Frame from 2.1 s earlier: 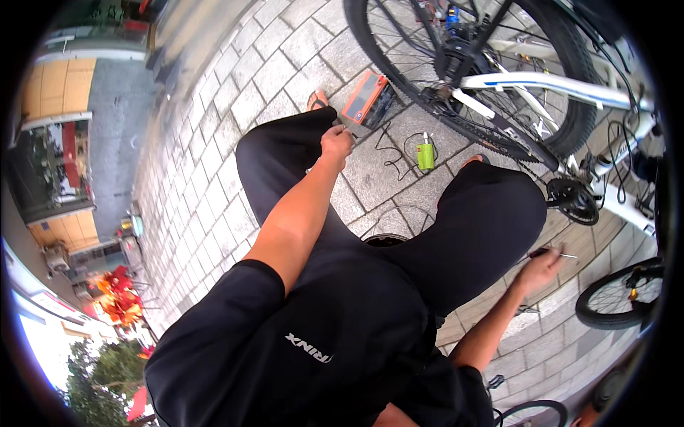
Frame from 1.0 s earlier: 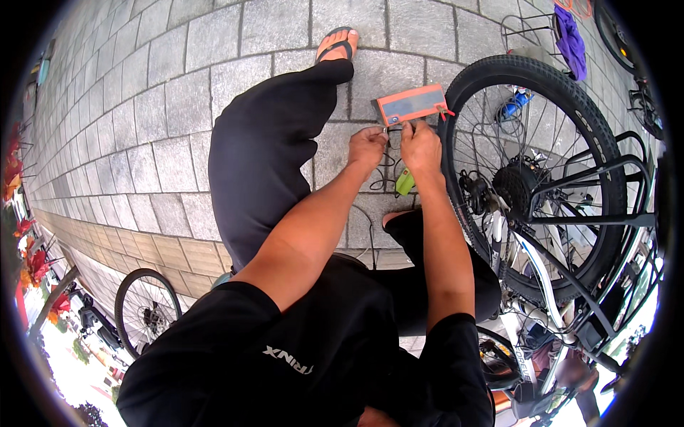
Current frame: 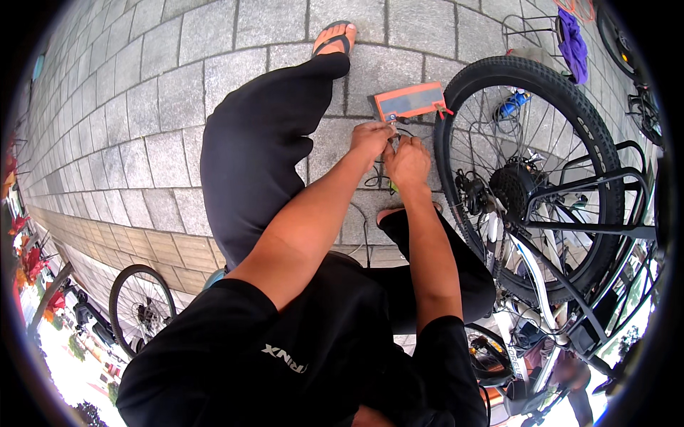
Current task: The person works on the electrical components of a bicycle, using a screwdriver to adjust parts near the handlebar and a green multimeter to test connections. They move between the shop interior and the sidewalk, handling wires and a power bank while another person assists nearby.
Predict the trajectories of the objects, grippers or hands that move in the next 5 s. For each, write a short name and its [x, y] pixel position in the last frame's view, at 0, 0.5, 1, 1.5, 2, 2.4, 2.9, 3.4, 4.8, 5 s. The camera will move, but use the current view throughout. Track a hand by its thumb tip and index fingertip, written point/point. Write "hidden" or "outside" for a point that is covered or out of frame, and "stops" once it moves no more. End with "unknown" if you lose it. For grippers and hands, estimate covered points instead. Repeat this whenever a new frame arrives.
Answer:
lime green handheld tool with white tip: [394, 187] hidden hidden hidden hidden [406, 174] [396, 175] [441, 213] [529, 334] [530, 331]
black power cord with plug: [379, 173] [378, 173] [378, 175] [377, 175] [377, 176] [391, 155] [391, 155] [391, 155] hidden hidden
left hand: [392, 128]/[394, 129] [393, 129]/[391, 134] [391, 128]/[391, 133] [391, 128]/[391, 134] [390, 128]/[390, 134] [367, 140]/[366, 140] [360, 167]/[357, 169] [391, 201]/[409, 179] [547, 309]/[544, 298] [545, 304]/[539, 295]
right hand: [387, 144]/[401, 142] [388, 135]/[396, 140] [387, 135]/[395, 139] [387, 135]/[398, 139] [386, 137]/[401, 135] [397, 174]/[410, 174] [388, 174]/[402, 179] [428, 208]/[449, 195] [533, 310]/[539, 293] [534, 312]/[532, 292]

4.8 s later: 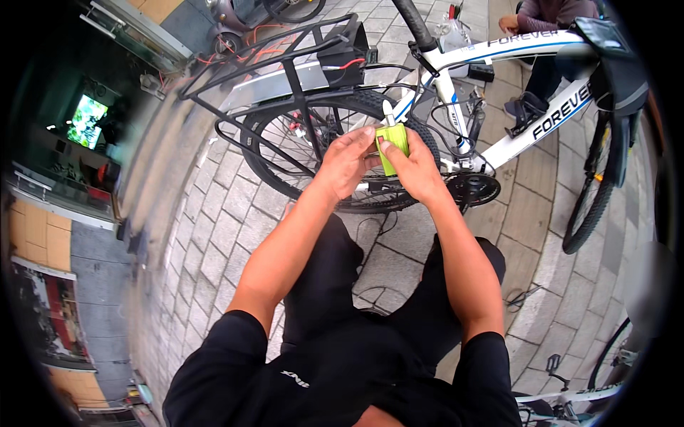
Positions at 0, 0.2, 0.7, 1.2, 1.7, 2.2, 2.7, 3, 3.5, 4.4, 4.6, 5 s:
lime green handheld tool with white tip: [392, 146] [391, 147] [371, 135] [391, 140] [433, 80] [415, 84] [411, 87] stops
left hand: [372, 130]/[385, 128] [369, 135]/[381, 137] [345, 122]/[363, 128] [374, 135]/[375, 132] [404, 87]/[420, 87] [395, 87]/[416, 94] [393, 83]/[411, 96] stops
right hand: [385, 145]/[391, 133] [384, 144]/[390, 144] [363, 139]/[380, 134] [394, 158]/[411, 121] [438, 94]/[450, 60] [419, 86]/[430, 80] [416, 85]/[425, 87] [417, 84]/[422, 86] stops

